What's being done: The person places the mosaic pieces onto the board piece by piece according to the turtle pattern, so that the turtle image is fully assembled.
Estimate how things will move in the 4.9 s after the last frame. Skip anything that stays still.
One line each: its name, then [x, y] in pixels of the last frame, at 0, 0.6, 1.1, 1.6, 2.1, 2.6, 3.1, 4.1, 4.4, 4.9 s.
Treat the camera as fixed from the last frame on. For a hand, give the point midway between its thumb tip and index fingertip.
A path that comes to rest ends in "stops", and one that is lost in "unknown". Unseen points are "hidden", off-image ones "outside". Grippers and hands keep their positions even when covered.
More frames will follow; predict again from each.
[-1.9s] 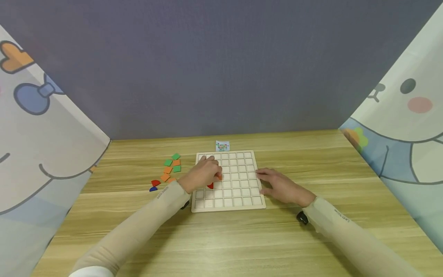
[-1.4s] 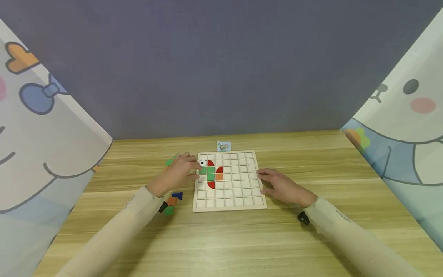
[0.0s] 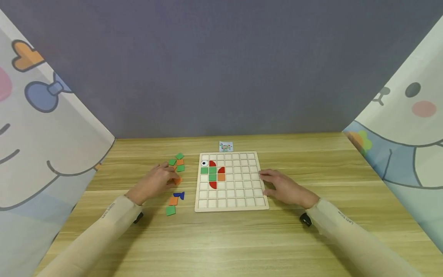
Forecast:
orange square tile: [177, 180] [178, 179] [203, 178] [223, 185] stops
green square tile: [181, 168] [181, 168] [181, 168] [181, 168] [181, 168] [181, 168] [181, 168] [185, 172] [186, 173] [213, 169]
left hand: [173, 188] [176, 187] [200, 184] [221, 192] [221, 193] [217, 188] [174, 180] [183, 178] [185, 177] [213, 173]

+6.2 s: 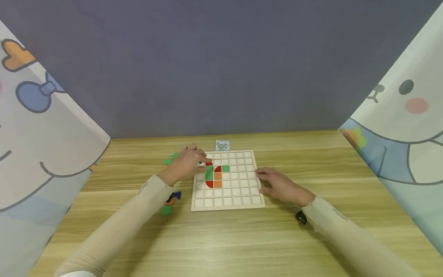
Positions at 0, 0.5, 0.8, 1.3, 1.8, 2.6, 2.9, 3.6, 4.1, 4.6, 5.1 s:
orange square tile: [165, 176] [165, 176] [165, 176] [163, 176] [164, 176] [216, 177] [227, 176] stops
left hand: [207, 168] [169, 173] [163, 178] [161, 182] [162, 183] [216, 185] [227, 182] [227, 182] [211, 177] [171, 182] [162, 178]

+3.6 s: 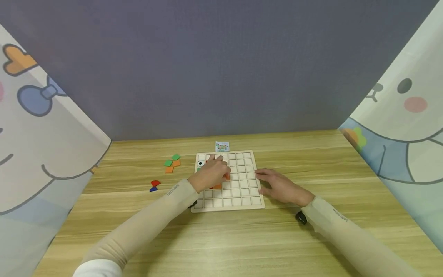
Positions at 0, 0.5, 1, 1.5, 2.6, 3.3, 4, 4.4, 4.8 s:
green square tile: [169, 163] [169, 163] [169, 163] [169, 163] [169, 165] [165, 168] [185, 165] [214, 182] [227, 185]
left hand: [227, 183] [210, 178] [171, 183] [162, 179] [165, 170] [162, 173] [183, 169] [213, 187] [225, 190]

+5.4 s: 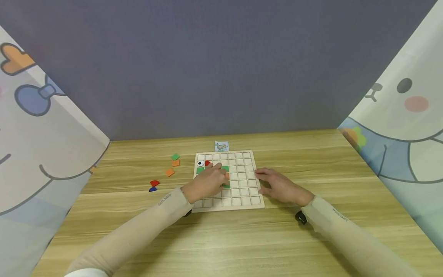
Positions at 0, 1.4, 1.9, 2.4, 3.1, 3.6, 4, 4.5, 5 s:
orange square tile: [170, 172] [170, 174] [169, 173] [186, 167] [230, 169] [234, 169] stops
left hand: [223, 190] [167, 180] [168, 178] [184, 174] [229, 174] [233, 173] [229, 172] [195, 164] [175, 169]

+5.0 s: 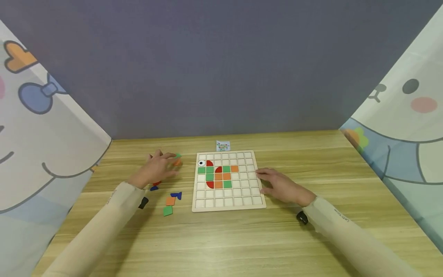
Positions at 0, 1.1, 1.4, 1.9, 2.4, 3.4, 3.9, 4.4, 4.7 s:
green square tile: [178, 155] [177, 158] [177, 157] [179, 156] [207, 160] [237, 176] stops
left hand: [176, 168] [174, 164] [174, 161] [176, 159] [205, 167] [234, 182] [210, 174] [178, 178] [171, 181]

